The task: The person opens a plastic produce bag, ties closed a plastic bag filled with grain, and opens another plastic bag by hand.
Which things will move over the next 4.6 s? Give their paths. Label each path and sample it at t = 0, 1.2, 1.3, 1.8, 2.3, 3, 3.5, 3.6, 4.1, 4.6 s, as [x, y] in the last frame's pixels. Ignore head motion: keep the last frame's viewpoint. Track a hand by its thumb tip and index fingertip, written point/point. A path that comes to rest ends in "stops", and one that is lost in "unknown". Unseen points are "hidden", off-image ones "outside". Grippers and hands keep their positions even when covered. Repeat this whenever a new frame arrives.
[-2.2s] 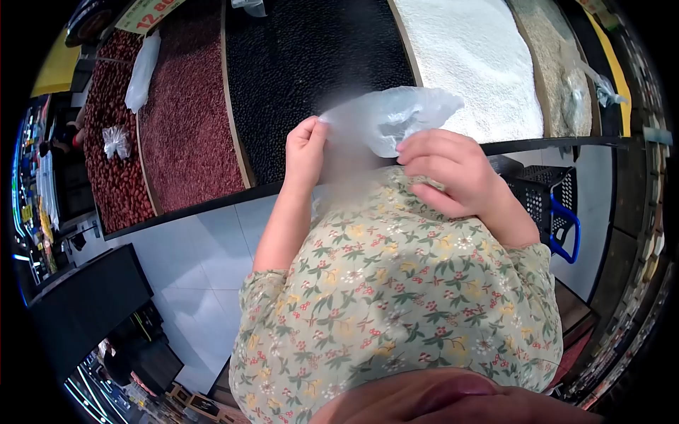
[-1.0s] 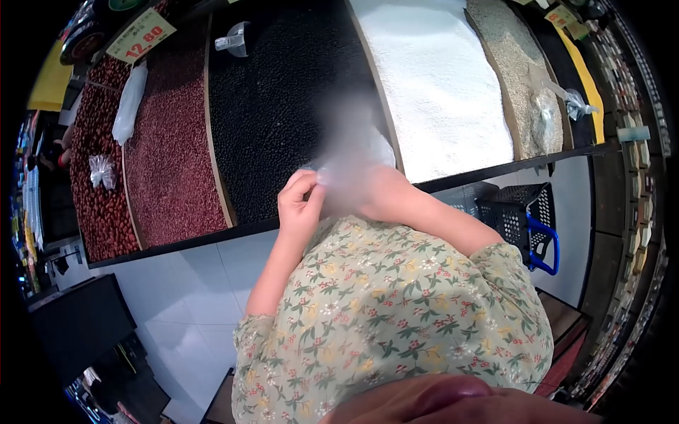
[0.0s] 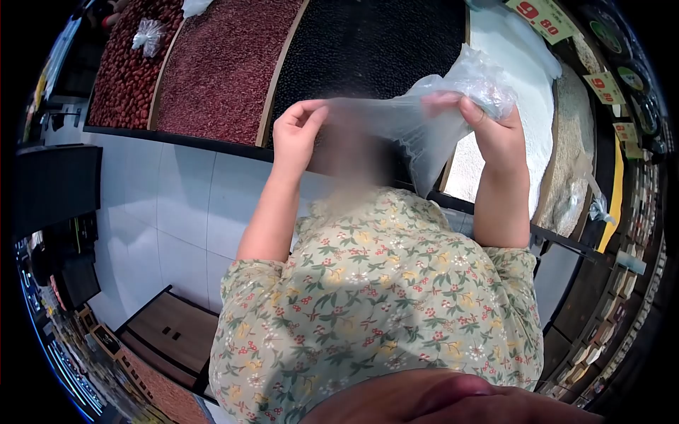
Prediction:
empty clear plastic produce bag: [440, 111] [377, 83] [377, 82] [371, 67] [346, 27] [352, 17] [345, 18] [342, 16] [349, 11] [466, 111]
left hand: [324, 110]/[327, 103] [326, 119]/[308, 101] [332, 122]/[313, 103] [309, 82]/[309, 82] outside outside outside outside outside [474, 148]/[477, 98]
right hand: [458, 105]/[440, 101] [443, 96]/[439, 85] [443, 94]/[437, 83] [447, 83]/[442, 81] [442, 60]/[436, 58] [453, 55]/[441, 54] [458, 66]/[444, 63] [463, 64]/[447, 59] [530, 86]/[519, 59] [459, 176]/[460, 150]

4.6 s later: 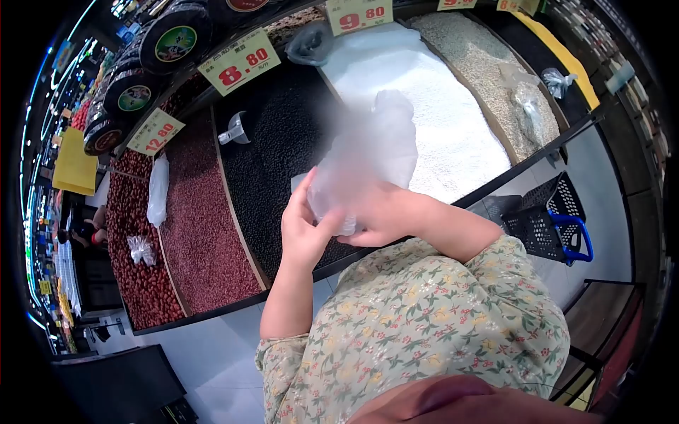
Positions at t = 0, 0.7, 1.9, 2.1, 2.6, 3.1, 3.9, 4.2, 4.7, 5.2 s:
empty clear plastic produce bag: [366, 154] [371, 229] [356, 197] [307, 161] [259, 131] [317, 114] stops
black shopping basket with blue handle: [544, 216] [544, 216] [544, 216] [544, 216] [544, 216] [544, 216] [596, 205] [601, 202] [600, 180] [593, 163]
left hand: [340, 208]/[319, 170] [389, 273]/[409, 256] [310, 209]/[310, 207] [275, 204]/[274, 192] [258, 184]/[260, 177] [366, 134]/[347, 130] [534, 174]/[543, 166] [530, 174]/[539, 168] [529, 175]/[534, 170] [526, 172]/[528, 169]
right hand: [347, 235]/[331, 219] [364, 218]/[352, 203] [436, 181]/[433, 163] [447, 171]/[439, 155] [508, 173]/[502, 167] [592, 197]/[595, 192] [586, 227]/[581, 229] [587, 223]/[584, 225] [592, 210]/[589, 214] [595, 195]/[591, 199]

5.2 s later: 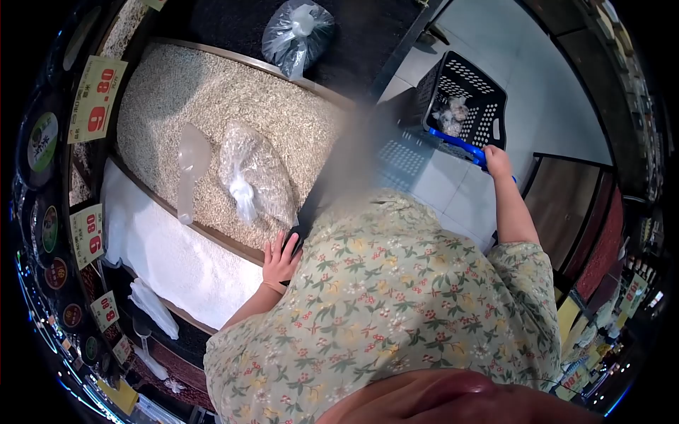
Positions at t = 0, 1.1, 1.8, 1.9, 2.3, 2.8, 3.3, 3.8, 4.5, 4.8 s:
black shopping basket with blue handle: [463, 109] [479, 12] stops
clear plastic bag for black grain: [298, 36] [298, 36] [298, 36] [298, 36] [298, 36] [298, 36] [293, 34] [285, 32] [313, 77] [325, 99]
left hand: [297, 255]/[301, 246] [292, 250]/[295, 231] [291, 249]/[296, 230] [291, 250]/[296, 230] [292, 250]/[295, 231] [290, 251]/[277, 231] [302, 247]/[272, 241] [306, 247]/[272, 243] [292, 245]/[262, 246] [302, 117]/[277, 110]
right hand: [486, 148]/[484, 150] [405, 83]/[406, 60] [392, 90]/[378, 82] [390, 86]/[377, 77] [395, 82]/[383, 78] [381, 64]/[372, 59] [310, 30]/[290, 12] [290, 21]/[283, 12] [306, 62]/[294, 54] [306, 82]/[307, 77]

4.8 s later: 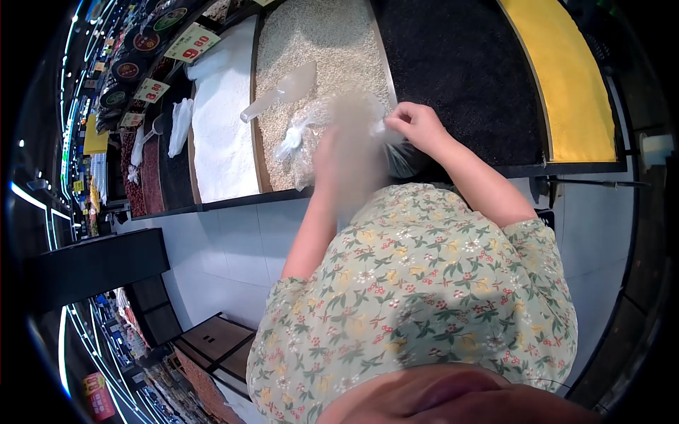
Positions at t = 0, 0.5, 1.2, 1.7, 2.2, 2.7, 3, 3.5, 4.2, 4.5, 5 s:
clear plastic bag for black grain: [390, 148] [396, 153] [400, 146] [404, 144] [406, 144] [407, 143] [406, 142] [405, 142] [398, 142] stops
left hand: [355, 145]/[347, 124] [381, 150]/[373, 131] [383, 156]/[377, 143] [390, 164]/[384, 144] [385, 161]/[393, 146] [383, 161]/[389, 155] [382, 161]/[389, 152] [387, 158]/[383, 151] [380, 156]/[375, 132] [391, 169]/[390, 151] [387, 154]/[382, 153]
right hand: [386, 126]/[394, 123] [411, 138]/[411, 135] [393, 148]/[388, 138] [396, 149]/[389, 141] [393, 151]/[392, 142] [396, 156]/[391, 145] [396, 152]/[392, 143] [397, 154]/[390, 142] [382, 162]/[380, 144] [382, 155]/[391, 142] [395, 155]/[393, 141]

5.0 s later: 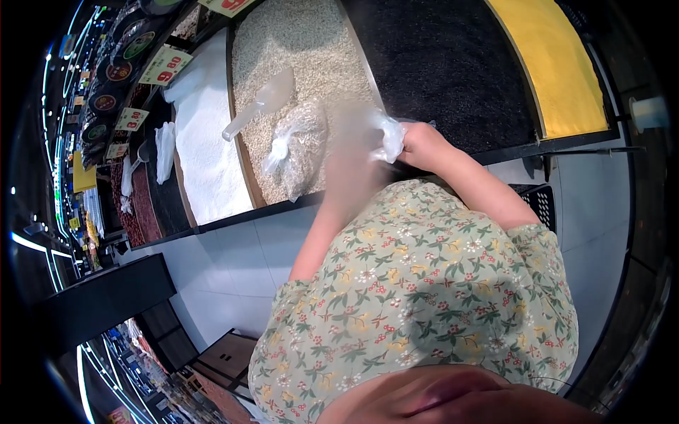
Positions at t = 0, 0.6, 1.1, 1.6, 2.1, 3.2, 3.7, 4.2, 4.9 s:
clear plastic bag for black grain: [387, 142] [388, 138] [394, 137] [388, 162] [372, 146] [387, 154] [400, 145] [398, 122] [427, 141]
left hand: [380, 157]/[375, 157] [371, 158]/[364, 164] [372, 151]/[368, 150] [393, 165]/[393, 145] [388, 169]/[390, 149] [384, 146]/[375, 125] [327, 148]/[333, 142] [343, 141]/[350, 134] [387, 121]/[389, 122]
right hand: [387, 156]/[384, 142] [404, 132]/[403, 129] [409, 134]/[404, 126] [394, 156]/[386, 141] [396, 162]/[392, 150] [437, 146]/[430, 144] [481, 109]/[485, 96] [410, 154]/[411, 114] [376, 167]/[370, 135]

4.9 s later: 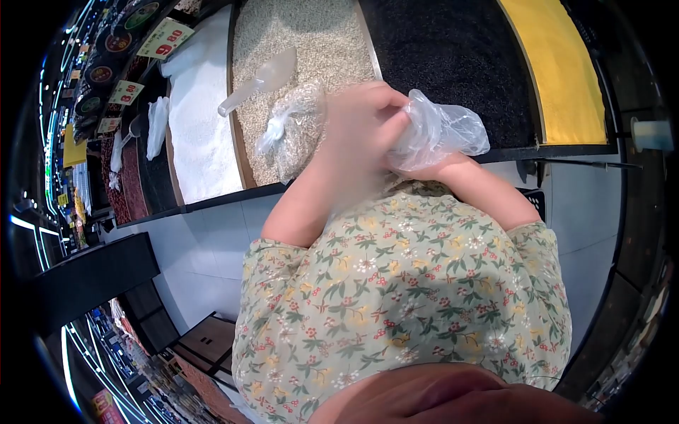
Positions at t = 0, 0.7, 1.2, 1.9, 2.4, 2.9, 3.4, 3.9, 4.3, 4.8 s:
clear plastic bag for black grain: [433, 131] [387, 95] [367, 71] [388, 33] [387, 36] [392, 39] [373, 6] outside outside outside
left hand: [396, 107]/[398, 108] [313, 165]/[308, 152] [282, 106]/[283, 103] [313, 22]/[310, 17] [304, 5]/outside [347, 63]/[346, 58] [308, 24]/[315, 31] outside outside unknown
right hand: [378, 154]/[374, 120] [352, 85]/[347, 94] outside/[361, 20] outside outside outside outside outside outside outside

